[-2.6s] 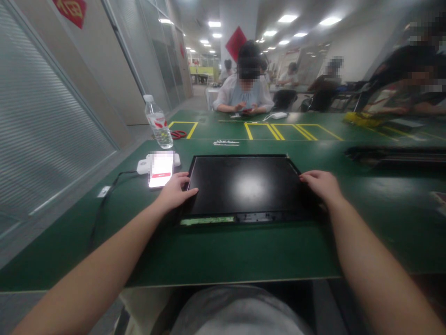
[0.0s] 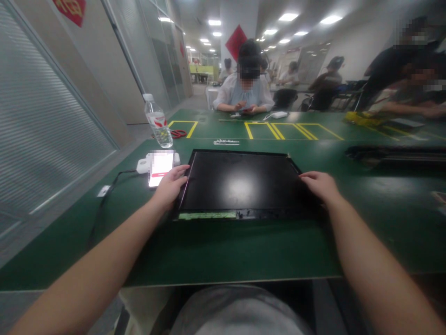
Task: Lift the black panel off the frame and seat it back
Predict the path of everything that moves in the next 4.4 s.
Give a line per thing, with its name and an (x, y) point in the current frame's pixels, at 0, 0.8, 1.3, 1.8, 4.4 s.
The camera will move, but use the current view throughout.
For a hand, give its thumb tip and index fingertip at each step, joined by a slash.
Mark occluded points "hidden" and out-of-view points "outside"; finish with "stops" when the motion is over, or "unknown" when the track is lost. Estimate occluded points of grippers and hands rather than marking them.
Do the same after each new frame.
black flat display panel: (244, 181) (244, 181) (244, 179) (245, 175) (336, 164)
left hand: (189, 179)/(190, 166) (195, 183)/(194, 170) (198, 178)/(198, 166) (195, 176)/(194, 157) (202, 192)/(202, 182)
right hand: (302, 179)/(298, 179) (302, 178)/(298, 179) (301, 179)/(297, 176) (303, 172)/(303, 173) (346, 176)/(357, 177)

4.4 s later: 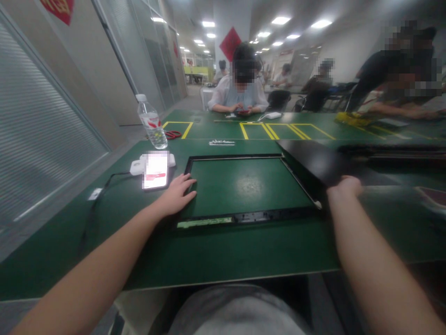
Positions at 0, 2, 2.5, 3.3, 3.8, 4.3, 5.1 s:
black flat display panel: (328, 163) hidden (282, 153) (248, 145) (245, 156) (243, 168) (245, 173)
left hand: (198, 193)/(198, 183) (196, 192)/(196, 182) (184, 169)/(184, 160) (180, 169)/(176, 152) (185, 171)/(179, 155) (193, 180)/(188, 161) (197, 188)/(188, 170)

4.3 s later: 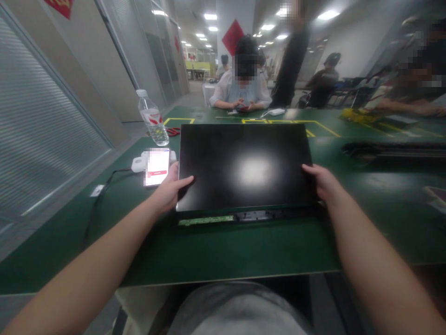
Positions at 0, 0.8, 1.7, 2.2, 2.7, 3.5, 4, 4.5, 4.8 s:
black flat display panel: (245, 166) (247, 171) (247, 172) stops
left hand: (195, 178)/(190, 158) (198, 185)/(189, 167) (199, 187)/(191, 169) stops

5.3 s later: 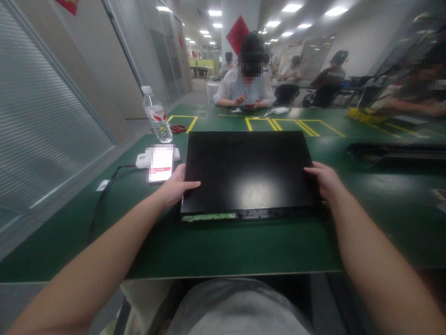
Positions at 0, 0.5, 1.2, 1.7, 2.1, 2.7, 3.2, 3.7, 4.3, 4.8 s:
black flat display panel: (249, 170) (249, 171) (248, 172) (247, 176) stops
right hand: (302, 170)/(301, 164) (301, 170)/(302, 164) (305, 168)/(311, 157) (305, 169)/(312, 159) (306, 163)/(307, 159) (309, 158)/(307, 160) (307, 160)/(306, 161) (305, 164)/(303, 164) (301, 169)/(301, 167) (299, 173)/(298, 169)

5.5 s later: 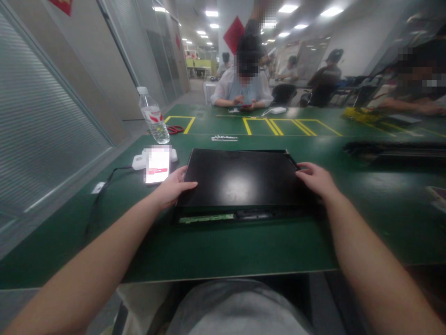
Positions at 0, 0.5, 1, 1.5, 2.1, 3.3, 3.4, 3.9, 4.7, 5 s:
right hand: (296, 174)/(295, 168) (297, 174)/(295, 171) (298, 174)/(295, 171) (300, 169)/(298, 167) (301, 168)/(298, 169) (292, 178)/(292, 173) (291, 185)/(289, 174) (291, 206)/(283, 178) stops

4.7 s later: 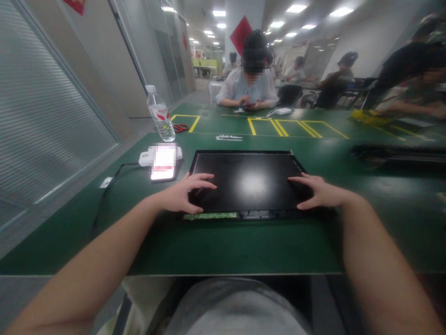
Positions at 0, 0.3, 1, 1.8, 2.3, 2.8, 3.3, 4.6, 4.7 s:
left hand: (200, 210)/(214, 189) (200, 209)/(213, 191) (201, 210)/(214, 190) (201, 210)/(214, 190) (202, 210)/(215, 189) (202, 210)/(215, 189) (202, 210)/(215, 189) (196, 181)/(199, 169) (194, 180)/(199, 168)
right hand: (297, 208)/(289, 179) (297, 208)/(288, 180) (298, 209)/(290, 177) (302, 207)/(290, 177) (301, 204)/(288, 175) (301, 207)/(289, 177) (301, 204)/(288, 173) (304, 179)/(302, 172) (303, 179)/(302, 173)

